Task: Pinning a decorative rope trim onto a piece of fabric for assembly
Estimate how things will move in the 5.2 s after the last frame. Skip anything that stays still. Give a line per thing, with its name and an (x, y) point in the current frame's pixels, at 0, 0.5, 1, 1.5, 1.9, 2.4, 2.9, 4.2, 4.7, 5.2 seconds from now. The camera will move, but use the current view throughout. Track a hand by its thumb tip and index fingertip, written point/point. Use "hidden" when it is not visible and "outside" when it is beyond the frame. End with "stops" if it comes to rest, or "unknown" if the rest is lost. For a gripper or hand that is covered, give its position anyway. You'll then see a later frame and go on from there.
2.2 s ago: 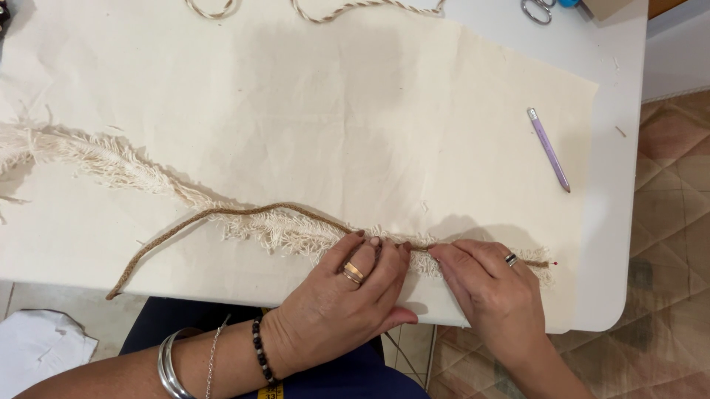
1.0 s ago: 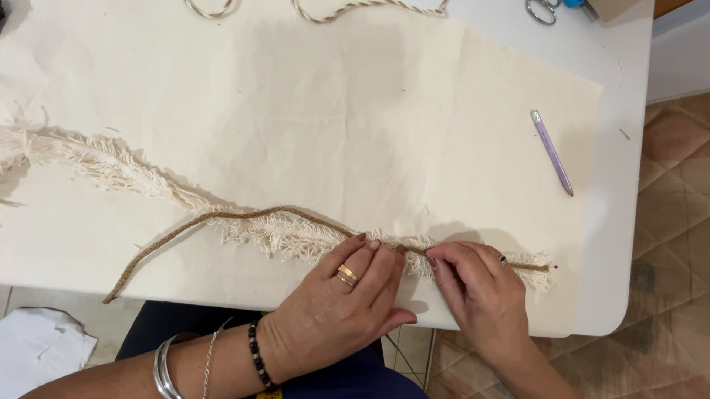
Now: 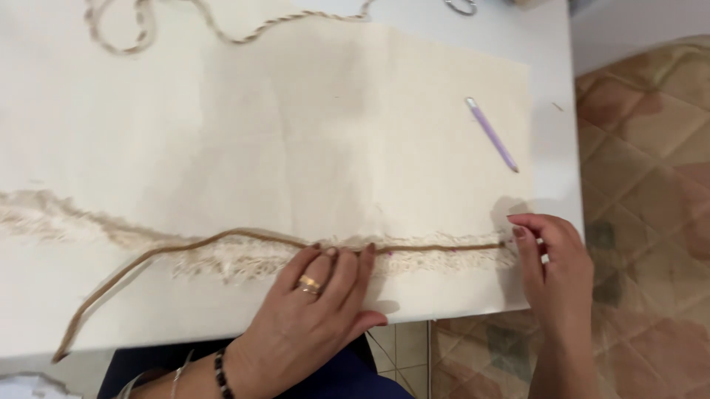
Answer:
right hand: (521, 232)/(510, 222) (497, 252)/(501, 250) (522, 249)/(520, 241) (507, 252)/(502, 246) (408, 273)/(403, 249) (399, 261)/(399, 251) (396, 249)/(399, 251) (396, 321)/(405, 257) (453, 258)/(459, 246) (468, 251)/(465, 249)

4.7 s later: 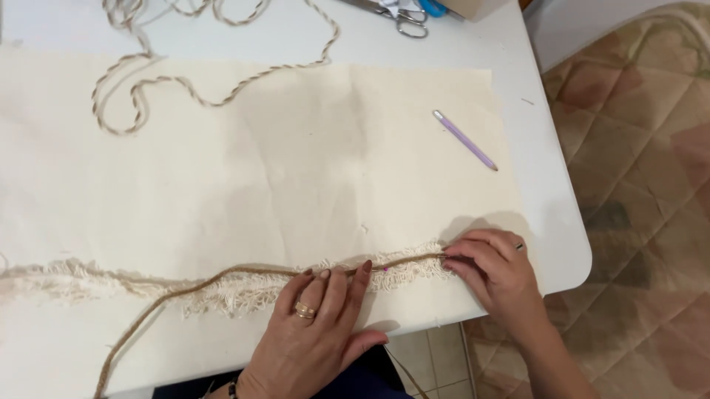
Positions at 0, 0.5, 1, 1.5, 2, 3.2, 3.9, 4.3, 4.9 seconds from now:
left hand: (390, 334)/(365, 266) (393, 334)/(367, 265) (448, 345)/(425, 263) (448, 337)/(423, 259) (448, 335)/(422, 263) (446, 328)/(422, 263) (448, 330)/(428, 258) stops
right hand: (446, 262)/(449, 250) (459, 253)/(454, 251) (466, 261)/(449, 249) (448, 256)/(448, 254) (445, 256)/(445, 252) (445, 259)/(445, 249) (492, 255)/(498, 255) (501, 248)/(500, 241) (457, 263)/(447, 251)

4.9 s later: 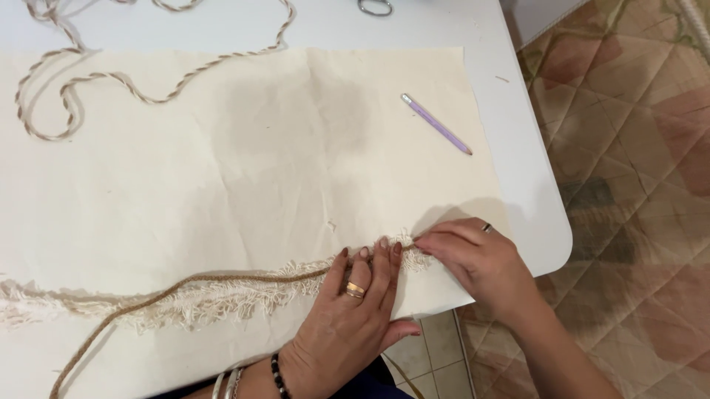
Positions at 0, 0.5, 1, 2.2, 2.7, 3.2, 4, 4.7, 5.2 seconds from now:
brown jute rope: (257, 278) (259, 277) (254, 278) (241, 291) (201, 335) (129, 365) (230, 292) (60, 359) outside
left hand: (425, 327)/(400, 250) (422, 326)/(398, 248) (420, 333)/(398, 249) (418, 389)/(411, 302) outside outside outside outside outside
right hand: (431, 254)/(420, 242) (418, 245)/(420, 238) (438, 252)/(431, 240) (523, 344)/(504, 284) unknown

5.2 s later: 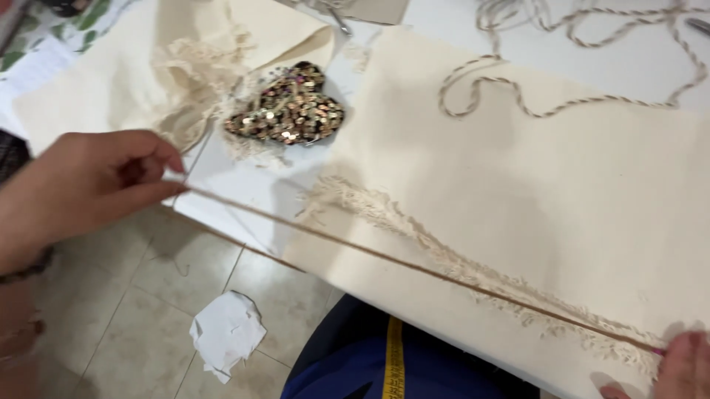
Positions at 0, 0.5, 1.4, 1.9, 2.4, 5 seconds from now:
brown jute rope: (388, 258) (403, 258) (367, 293) (401, 253) (360, 207) hidden
ball of jute rope: hidden hidden (438, 390) outside outside hidden
left hand: (177, 190)/(180, 180) (196, 170)/(201, 170) (195, 199)/(191, 208) (172, 96)/(173, 99) (223, 124)/(228, 113) unknown

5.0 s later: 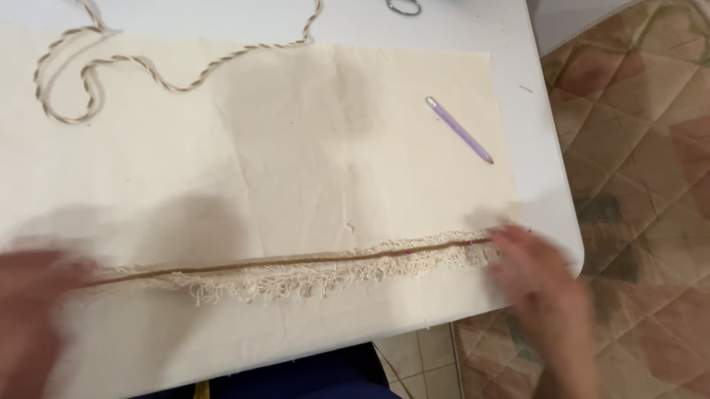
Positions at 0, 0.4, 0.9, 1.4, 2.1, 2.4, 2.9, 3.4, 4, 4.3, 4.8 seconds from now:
brown jute rope: hidden (282, 259) (286, 251) (324, 292) (230, 298) (247, 285) (223, 286) (176, 287) (179, 279) stops
cream fringed fabric strip: hidden (269, 280) (268, 272) (323, 312) (244, 313) (253, 297) (229, 298) (183, 293) (176, 293) stops
right hand: (498, 268)/(496, 237) (440, 322)/(450, 262) (433, 313)/(450, 247) outside/(587, 366) (451, 302)/(494, 248) (444, 294)/(486, 239) (471, 299)/(512, 252) (375, 313)/(378, 273) (364, 318)/(373, 271) (364, 321)/(371, 272) (352, 355)/(368, 278)

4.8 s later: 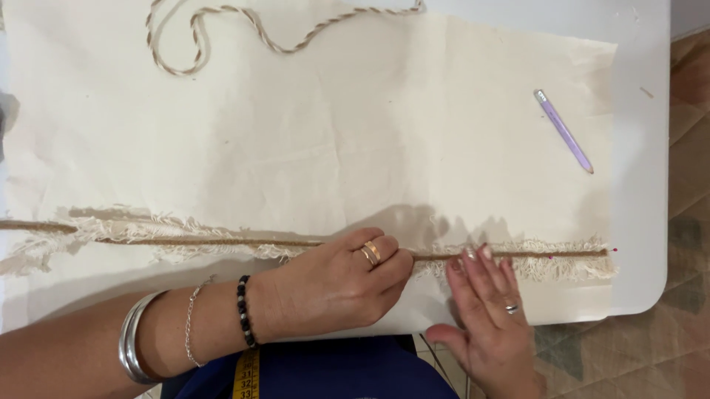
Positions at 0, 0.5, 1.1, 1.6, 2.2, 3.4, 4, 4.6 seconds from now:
brown jute rope: (288, 243) (260, 245) (264, 249) (235, 244) (242, 250) (246, 258) (245, 256) (254, 260)
left hand: (406, 266)/(396, 267) (358, 256)/(375, 260) (362, 266)/(366, 264) (335, 258)/(348, 257) (338, 270)/(341, 267) (333, 282)/(346, 268) (333, 286)/(345, 270) (344, 310)/(367, 270)
right hand: (422, 337)/(451, 266) (395, 338)/(429, 252) (391, 358)/(427, 259) (368, 347)/(395, 254) (367, 346)/(391, 257) (392, 346)/(420, 259) (367, 356)/(385, 261) (362, 348)/(382, 263)

